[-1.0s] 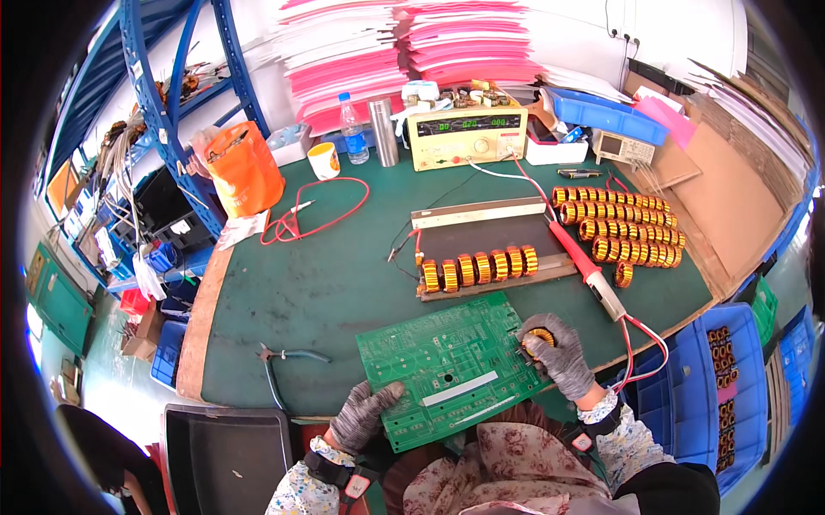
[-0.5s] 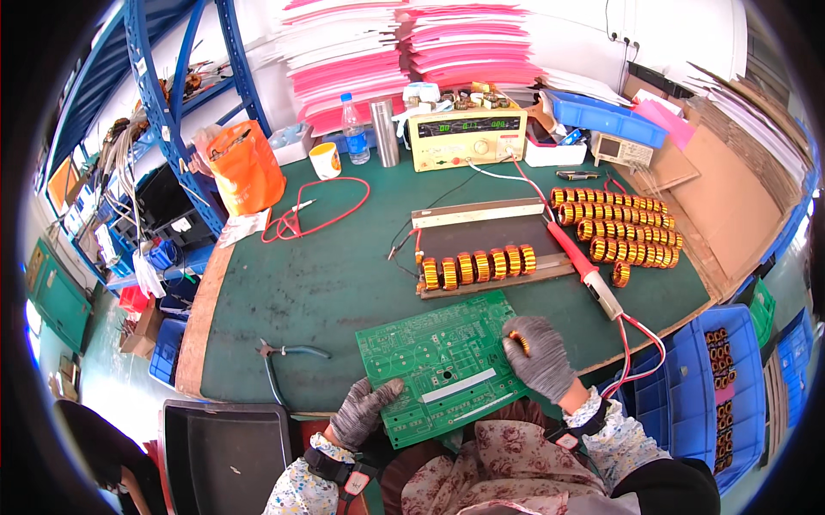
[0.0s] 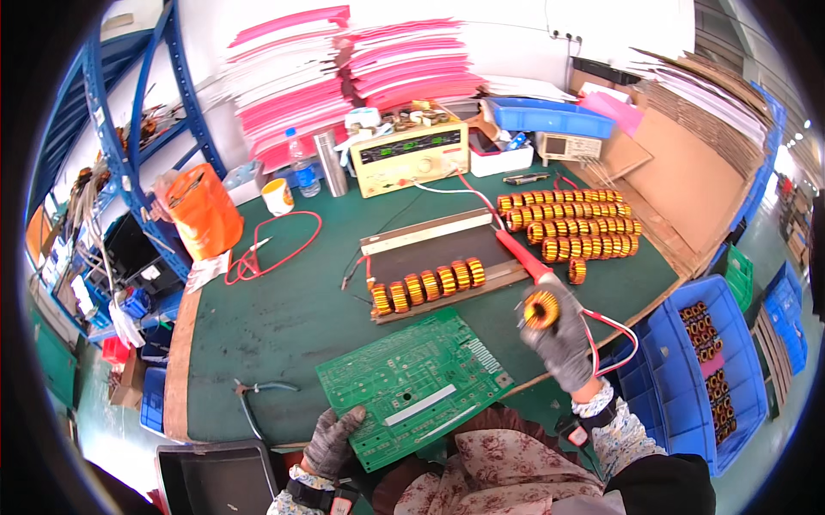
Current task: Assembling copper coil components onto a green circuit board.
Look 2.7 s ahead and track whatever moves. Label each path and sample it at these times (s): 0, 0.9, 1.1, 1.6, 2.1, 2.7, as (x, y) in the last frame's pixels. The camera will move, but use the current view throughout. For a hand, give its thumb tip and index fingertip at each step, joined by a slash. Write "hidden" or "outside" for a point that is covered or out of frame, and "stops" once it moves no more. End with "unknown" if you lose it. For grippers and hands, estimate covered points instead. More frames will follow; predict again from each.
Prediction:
copper toroidal coil: (540, 309) (594, 271) stops
copper toroidal coil: (476, 272) (476, 272) (489, 273) (492, 345) (481, 364) (604, 268)
right hand: (523, 332)/(535, 299) (487, 297)/(485, 257) (483, 288)/(485, 259) (485, 348)/(488, 338) (482, 379)/(477, 349) (602, 283)/(608, 252)

